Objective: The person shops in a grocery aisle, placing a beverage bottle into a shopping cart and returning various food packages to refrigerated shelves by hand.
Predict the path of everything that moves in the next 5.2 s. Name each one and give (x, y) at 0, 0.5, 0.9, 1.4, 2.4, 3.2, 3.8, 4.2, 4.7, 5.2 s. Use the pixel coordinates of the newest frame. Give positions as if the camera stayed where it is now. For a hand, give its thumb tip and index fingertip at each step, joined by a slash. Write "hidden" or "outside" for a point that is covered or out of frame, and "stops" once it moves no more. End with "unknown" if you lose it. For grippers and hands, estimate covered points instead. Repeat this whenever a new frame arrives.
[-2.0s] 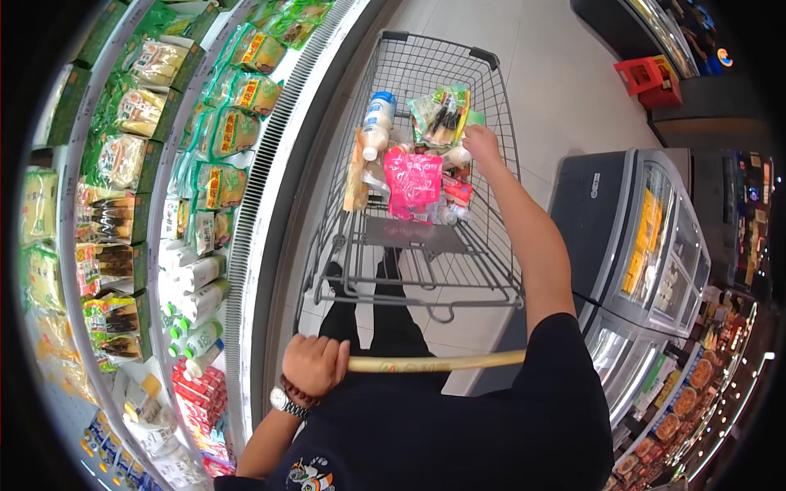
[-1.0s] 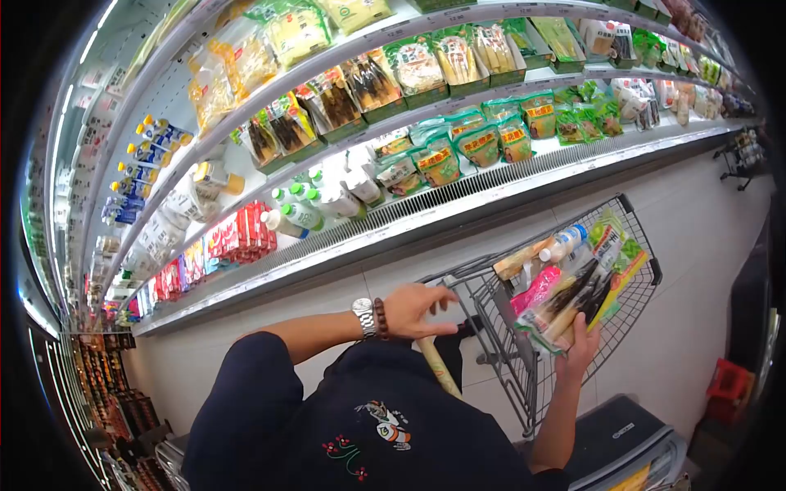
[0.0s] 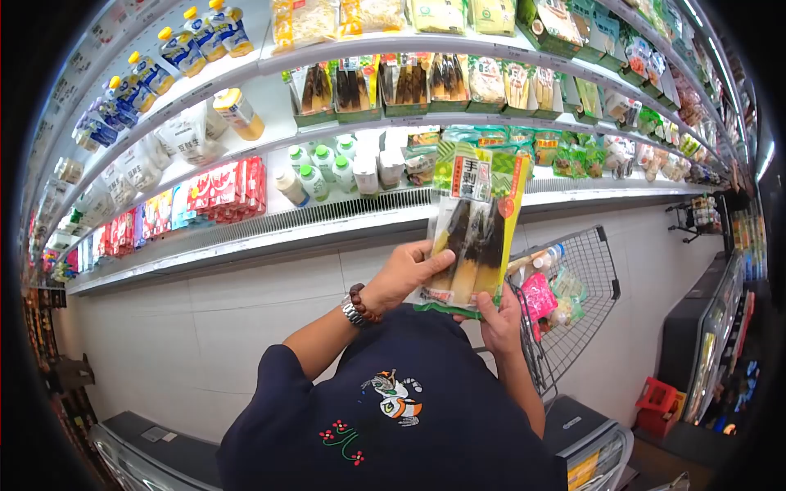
yellow-green pack of dark whole bamboo shoots: (474, 228) (450, 220) (436, 244) (440, 255) (447, 210) (488, 232) (482, 228) (471, 236) (471, 233) (462, 237)
left hand: (446, 245)/(455, 244) (421, 220)/(432, 220) (415, 184)/(420, 185) (428, 190)/(429, 189) (461, 245)/(461, 231) (472, 233)/(479, 230) (464, 223)/(470, 203) (445, 206)/(456, 200) (451, 203)/(459, 198) (451, 210)/(456, 203)
right hand: (481, 293)/(473, 277) (465, 273)/(457, 261) (458, 290)/(451, 278) (464, 296)/(455, 286) (450, 295)/(467, 256) (498, 279)/(504, 260) (491, 275)/(497, 257) (489, 272)/(489, 256) (485, 275)/(489, 258) (480, 277)/(482, 261)

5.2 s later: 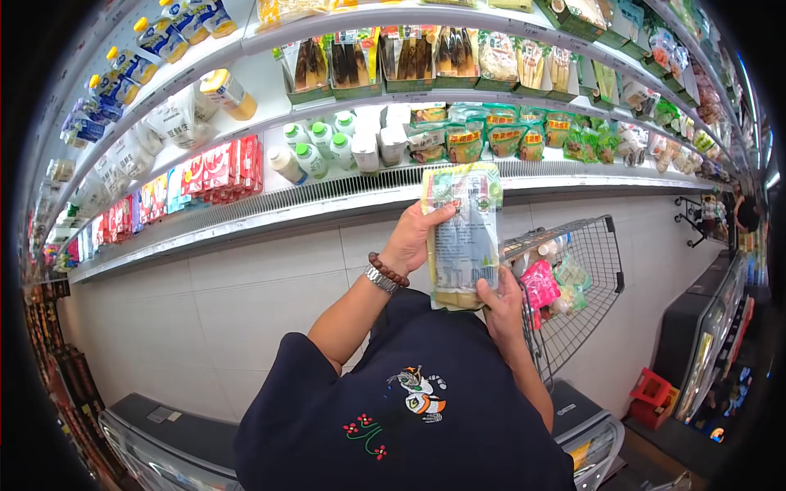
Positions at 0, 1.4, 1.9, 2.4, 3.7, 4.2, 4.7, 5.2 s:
yellow-green pack of dark whole bamboo shoots: (463, 236) (484, 237) (451, 203) (397, 188) (412, 52) stops
left hand: (451, 208)/(457, 199) (451, 193)/(435, 166) (443, 223)/(457, 220) (394, 209)/(394, 185) (411, 44)/(400, 56) (461, 62)/(450, 62) (509, 74)/(483, 63) (511, 69)/(489, 57)
right hand: (479, 281)/(483, 262) (494, 287)/(499, 268) (472, 262)/(482, 235) (421, 231)/(429, 204) (545, 289)/(543, 278) (578, 301)/(573, 293) (585, 298)/(579, 291) (589, 285)/(582, 279)

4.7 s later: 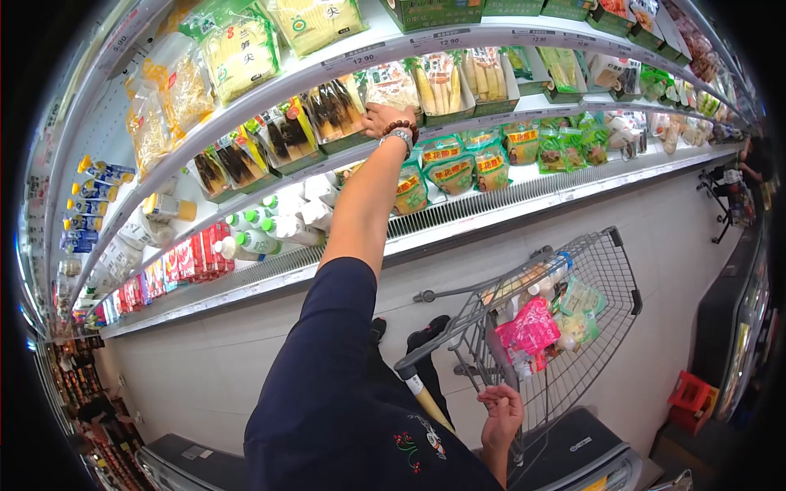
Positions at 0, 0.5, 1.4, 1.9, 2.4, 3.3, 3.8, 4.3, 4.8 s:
green-topped pack of pale shredded bamboo shoots: (391, 88) (394, 88) (585, 353) (553, 456) (573, 482) (596, 434) (589, 419) (574, 423) (575, 423)
left hand: (404, 109)/(369, 108) (402, 103)/(370, 99) (539, 376)/(541, 342) (508, 449)/(523, 433) (537, 478)/(533, 469) (557, 448)/(564, 436) (554, 438)/(557, 425) (563, 431)/(563, 419) (563, 431)/(565, 418)
right hand: (506, 398)/(503, 386) (517, 381)/(512, 369) (586, 374)/(579, 352) (552, 470)/(555, 448) (569, 490)/(572, 475) (595, 456)/(595, 440) (566, 450)/(566, 435) (548, 457)/(547, 444) (551, 456)/(550, 455)

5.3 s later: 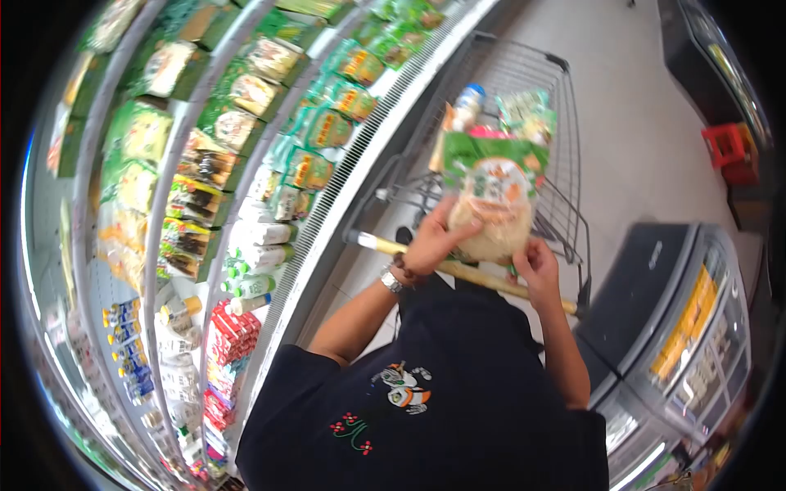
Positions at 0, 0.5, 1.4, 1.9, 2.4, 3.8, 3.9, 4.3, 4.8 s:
green-topped pack of pale shredded bamboo shoots: (493, 196) (449, 207) (442, 205) (437, 201) (422, 174) (431, 98) (435, 100) (428, 112) (435, 104)
teal pouch of sliced bamboo shoots: (522, 106) (522, 106) (522, 106) (522, 106) (522, 106) (526, 62) (523, 69) (494, 128) (495, 140)
left hand: (477, 221)/(475, 205) (428, 196)/(438, 190) (396, 172)/(418, 179) (382, 161)/(401, 169) (390, 189)/(400, 171) (429, 104)/(421, 104) (433, 107)/(425, 105) (447, 125)/(439, 110) (450, 130)/(439, 112)
right hand: (516, 253)/(521, 251) (495, 262)/(495, 237) (491, 251)/(475, 240) (486, 246)/(465, 240) (457, 223)/(439, 214) (545, 64)/(567, 57) (539, 74)/(562, 62) (513, 171)/(534, 152) (512, 165)/(512, 151)

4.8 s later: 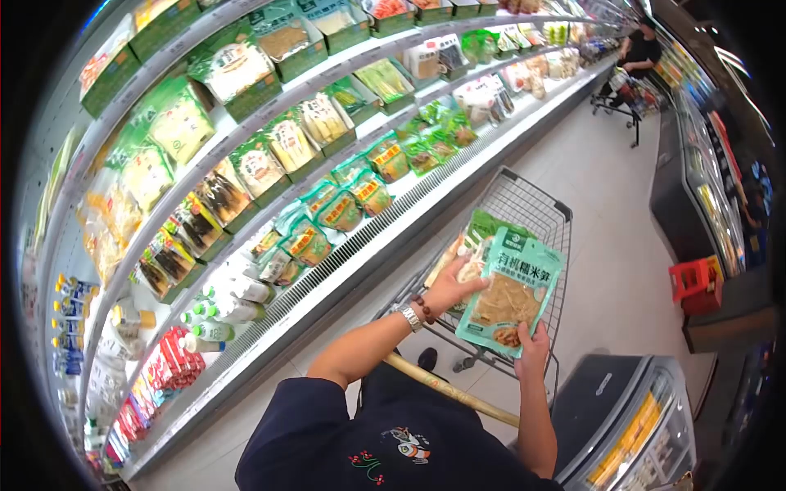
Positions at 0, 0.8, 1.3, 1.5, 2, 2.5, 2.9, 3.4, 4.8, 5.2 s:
green-topped pack of pale shredded bamboo shoots: (476, 252) (474, 245) (478, 251) (479, 247) (482, 247) (487, 242) (485, 242) (479, 242) (485, 235) (484, 233)
left hand: (486, 282)/(475, 257) (483, 276)/(470, 252) (486, 278)/(483, 262) (487, 277)/(485, 264) (489, 279)/(484, 260) (495, 276)/(493, 258) (493, 274)/(490, 258) (474, 249)/(478, 262) (487, 260)/(481, 248) (485, 267)/(480, 248)
right hand: (523, 322)/(525, 309) (535, 313)/(521, 302) (515, 317)/(513, 304) (514, 316)/(515, 303) (512, 310)/(507, 299) (514, 304)/(508, 296) (512, 304)/(506, 296) (535, 301)/(511, 289) stops

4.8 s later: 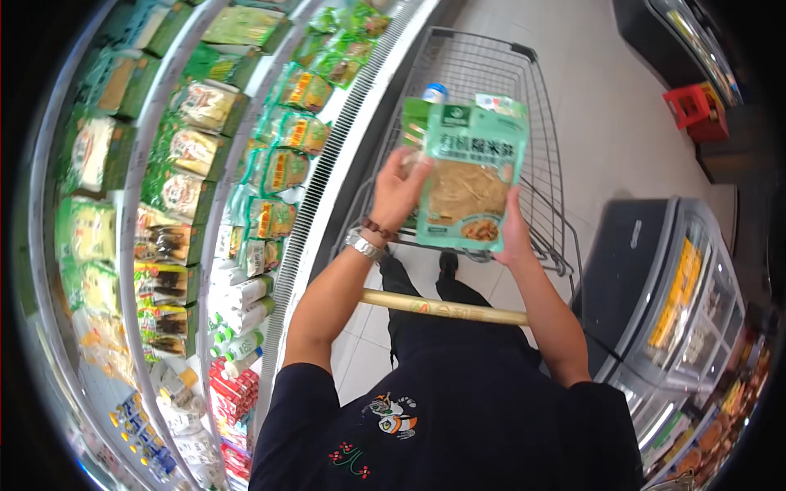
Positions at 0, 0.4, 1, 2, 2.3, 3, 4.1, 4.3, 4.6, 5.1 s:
green-topped pack of pale shredded bamboo shoots: (415, 133) (415, 129) (415, 134) (417, 132) hidden hidden hidden hidden hidden (199, 231)
teal pouch of sliced bamboo shoots: (469, 178) (466, 176) (469, 175) (462, 178) (452, 178) (455, 177) (456, 187) (448, 179) (398, 173) (182, 126)
left hand: (430, 163)/(420, 149) (434, 172)/(421, 149) (433, 172)/(426, 150) (447, 185)/(442, 165) (440, 179)/(441, 162) (386, 259)/(338, 210) unknown
right hand: (516, 187)/(481, 181) (515, 186)/(486, 175) (516, 185)/(480, 178) (513, 185)/(479, 175) (498, 188)/(472, 177) (497, 192)/(477, 181) (492, 193)/(470, 183) (492, 185)/(469, 170) (455, 175)/(421, 158) (200, 100)/(197, 104)

